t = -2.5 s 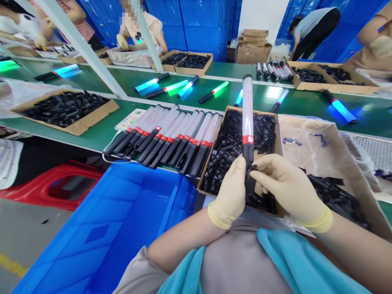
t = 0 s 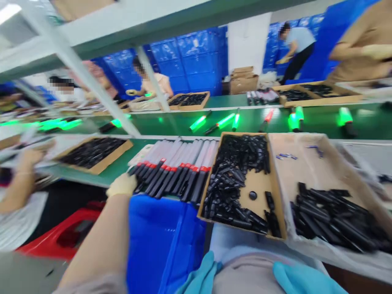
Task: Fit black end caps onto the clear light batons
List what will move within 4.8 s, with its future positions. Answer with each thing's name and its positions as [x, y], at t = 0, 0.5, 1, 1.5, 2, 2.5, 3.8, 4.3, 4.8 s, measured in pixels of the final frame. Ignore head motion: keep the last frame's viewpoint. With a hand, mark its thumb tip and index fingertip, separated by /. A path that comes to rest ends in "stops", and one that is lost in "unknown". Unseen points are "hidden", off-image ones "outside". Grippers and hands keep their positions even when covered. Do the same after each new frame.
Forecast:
clear light baton with black handle: hidden hidden [281, 128] [351, 187] [375, 188] [388, 176] [349, 181] [360, 168] [358, 173]
small blue battery: hidden hidden outside [326, 209] [320, 212] [305, 205] hidden [286, 188] hidden

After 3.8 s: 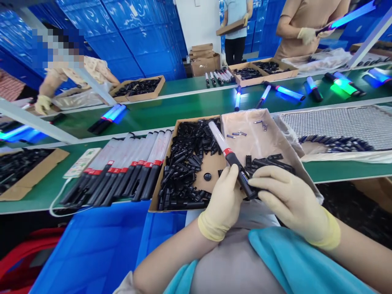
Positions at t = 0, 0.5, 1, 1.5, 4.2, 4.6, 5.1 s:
clear light baton with black handle: [232, 158] [213, 156] [229, 159] [230, 155] [187, 163] [208, 159] [210, 156]
black plastic cap: hidden hidden hidden hidden [209, 165] [192, 188] [183, 198]
small blue battery: hidden hidden [302, 144] [235, 176] [163, 194] hidden hidden
left hand: [241, 163]/[246, 166] [214, 156]/[224, 153] [229, 156]/[238, 160] [228, 163]/[236, 163] [150, 179]/[163, 176] [174, 175]/[189, 175] [174, 177]/[189, 185]
right hand: [256, 189]/[247, 184] [306, 142]/[303, 146] [303, 148]/[310, 149] [233, 182]/[232, 178] [211, 167]/[214, 169] [193, 189]/[189, 190] [186, 189]/[180, 187]

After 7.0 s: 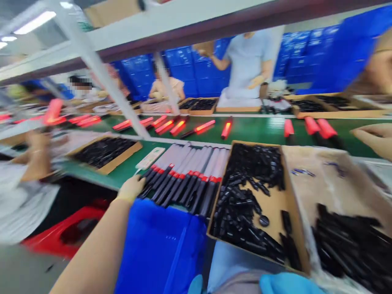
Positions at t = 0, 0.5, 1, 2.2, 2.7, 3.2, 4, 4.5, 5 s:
clear light baton with black handle: hidden hidden [328, 164] outside outside outside outside [372, 202] [376, 204]
small blue battery: hidden hidden hidden hidden hidden hidden outside [343, 218] hidden

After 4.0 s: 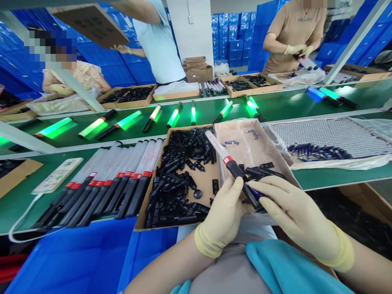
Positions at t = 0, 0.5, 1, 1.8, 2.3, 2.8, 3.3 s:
clear light baton with black handle: [233, 168] [225, 164] [226, 164] [172, 172] [140, 180] [164, 174] [165, 171]
black plastic cap: hidden hidden hidden hidden [201, 179] [172, 200] [170, 210]
small blue battery: [255, 193] [234, 179] hidden hidden hidden hidden hidden
small blue battery: hidden hidden [292, 148] [190, 191] [157, 199] hidden hidden
left hand: [244, 176]/[251, 168] [227, 170]/[236, 172] [231, 170]/[239, 172] [180, 178]/[189, 176] [147, 186]/[159, 185] [161, 188]/[181, 191] [162, 189]/[182, 197]
right hand: [261, 196]/[249, 186] [305, 151]/[305, 157] [291, 152]/[294, 153] [208, 181]/[202, 177] [204, 174]/[205, 177] [165, 192]/[173, 189] [169, 196]/[169, 198]

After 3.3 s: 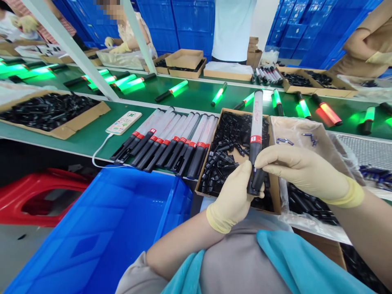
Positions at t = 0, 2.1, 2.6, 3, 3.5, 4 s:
clear light baton with black handle: [138, 136] [138, 136] [132, 131] [187, 140] [291, 157] [308, 161]
left hand: [251, 157]/[261, 171] [165, 148]/[169, 173] [129, 138]/[128, 139] unknown

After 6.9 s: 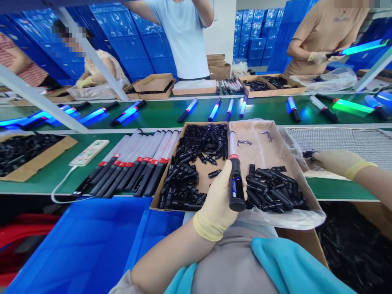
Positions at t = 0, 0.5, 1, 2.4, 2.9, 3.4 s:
clear light baton with black handle: [235, 167] [230, 169] [222, 168] [136, 176] [155, 169] [157, 167]
black plastic cap: hidden hidden hidden [192, 174] [166, 203] [167, 204]
small blue battery: [234, 188] [231, 190] [221, 190] [145, 201] hidden hidden
left hand: [230, 160]/[241, 170] [225, 160]/[236, 176] [218, 161]/[231, 169] [131, 173]/[148, 178] [148, 175]/[170, 178] [146, 175]/[170, 179]

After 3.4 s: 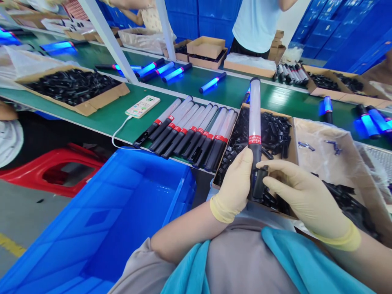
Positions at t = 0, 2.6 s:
clear light baton with black handle: [157, 123] [374, 168]
left hand: [249, 146]/[264, 157] [341, 164]/[339, 175]
right hand: [263, 179]/[255, 168] [367, 184]/[374, 188]

